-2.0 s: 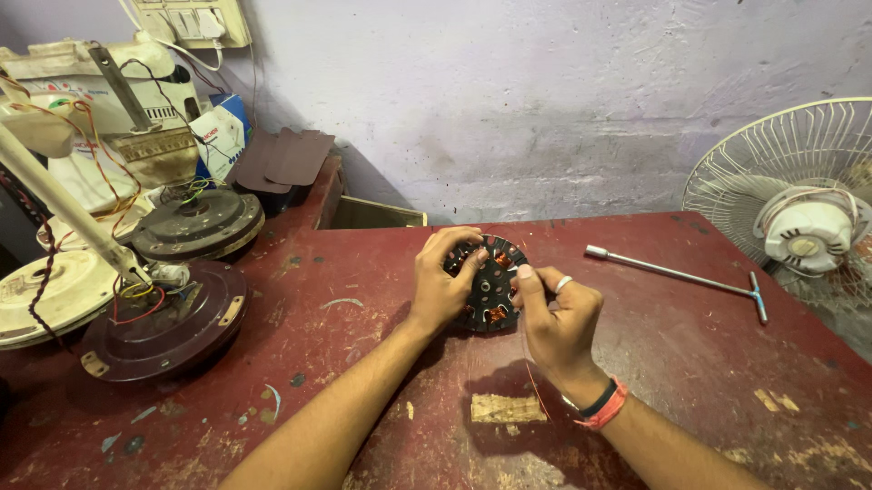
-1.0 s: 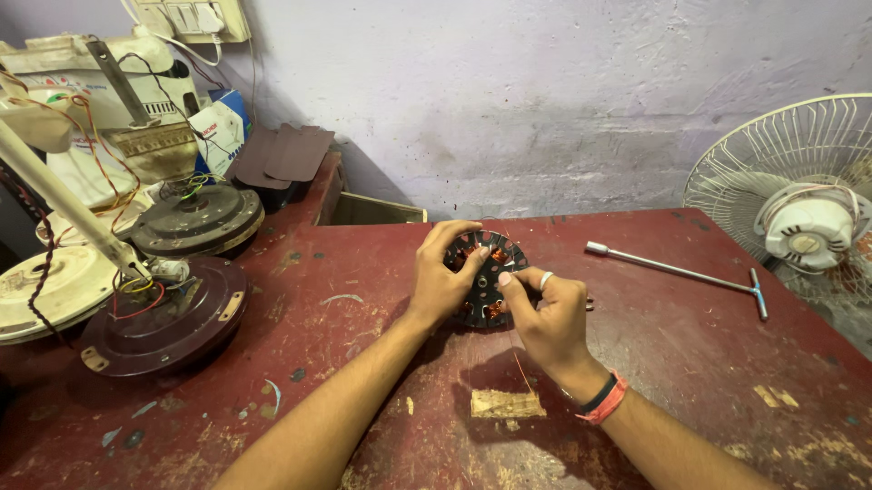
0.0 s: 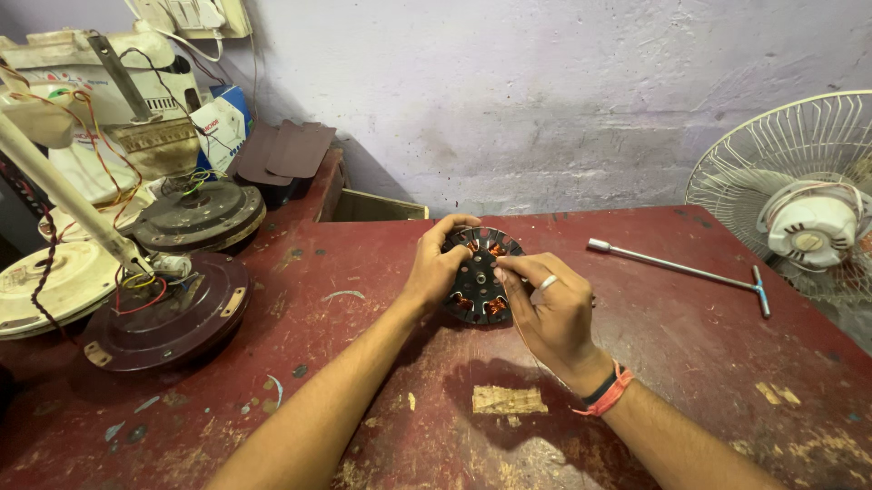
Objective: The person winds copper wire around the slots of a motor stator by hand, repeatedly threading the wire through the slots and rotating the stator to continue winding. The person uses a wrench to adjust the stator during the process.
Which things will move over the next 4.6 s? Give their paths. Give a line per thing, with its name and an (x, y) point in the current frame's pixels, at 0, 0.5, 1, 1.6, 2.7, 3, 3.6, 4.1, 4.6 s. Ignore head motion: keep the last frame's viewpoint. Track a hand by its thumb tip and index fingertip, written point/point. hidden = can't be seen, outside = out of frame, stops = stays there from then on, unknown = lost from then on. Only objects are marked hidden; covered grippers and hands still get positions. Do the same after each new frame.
thin copper wire: (512, 310) (499, 303) (490, 306) (473, 295) (463, 320) (463, 315) (485, 347) stops
left hand: (465, 252)/(477, 226) (465, 243)/(479, 233) (478, 246)/(478, 242) (469, 246)/(471, 252) (479, 249)/(478, 249) (465, 243)/(475, 226) (483, 254)/(483, 238) (479, 250)/(492, 236) (494, 257)/(497, 241)
right hand: (502, 268)/(500, 260) (485, 277)/(485, 263) (475, 286)/(473, 270) (461, 304)/(461, 296) (405, 477)/(425, 464) (471, 374)/(456, 377) (504, 254)/(519, 225) (505, 260)/(523, 224) (506, 262)/(513, 240)

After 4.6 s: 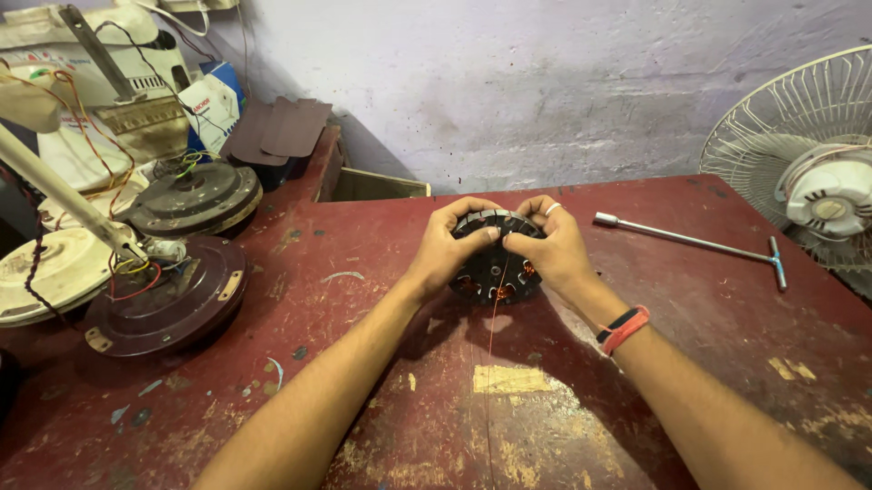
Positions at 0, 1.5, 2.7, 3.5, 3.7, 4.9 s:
black round motor stator: (495, 261) (485, 249) stops
thin copper wire: (492, 327) (470, 278) (465, 298) (483, 332) (468, 279) (499, 318)
left hand: (495, 233)/(498, 215) (481, 222)/(480, 211) (476, 213)/(480, 212) (482, 218)/(480, 212) (484, 218)/(480, 210) (462, 222)/(480, 198)
right hand: (508, 237)/(516, 214) (469, 309)/(449, 303) (487, 246)/(482, 230) (475, 270)/(470, 269) (453, 338)/(435, 340) (487, 258)/(495, 269)

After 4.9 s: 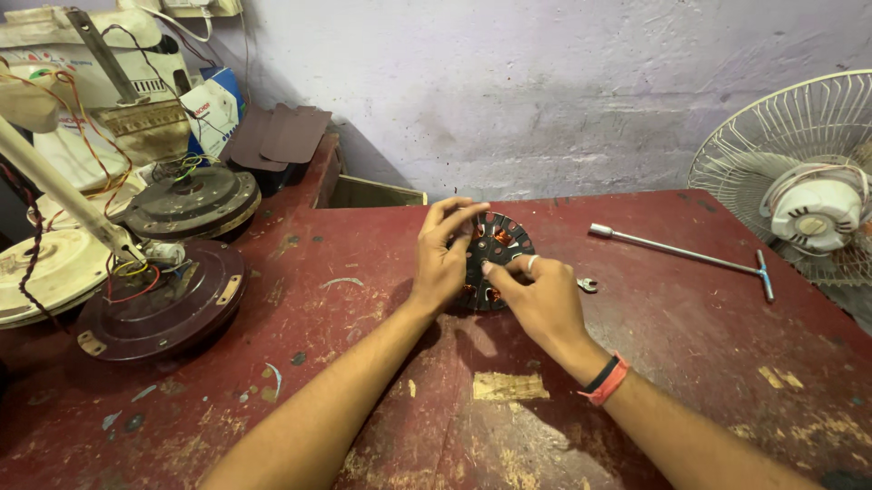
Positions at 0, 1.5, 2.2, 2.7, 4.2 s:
thin copper wire: (501, 327) (519, 344) (485, 343) (500, 294) (520, 326)
left hand: (467, 231)/(486, 208) (489, 229)/(487, 227) (483, 226)/(479, 218) (481, 224)/(479, 215) (478, 234)/(485, 224)
right hand: (492, 266)/(498, 278) (522, 246)/(523, 276) (483, 287)/(480, 276) (495, 258)/(496, 249) (502, 252)/(504, 243)

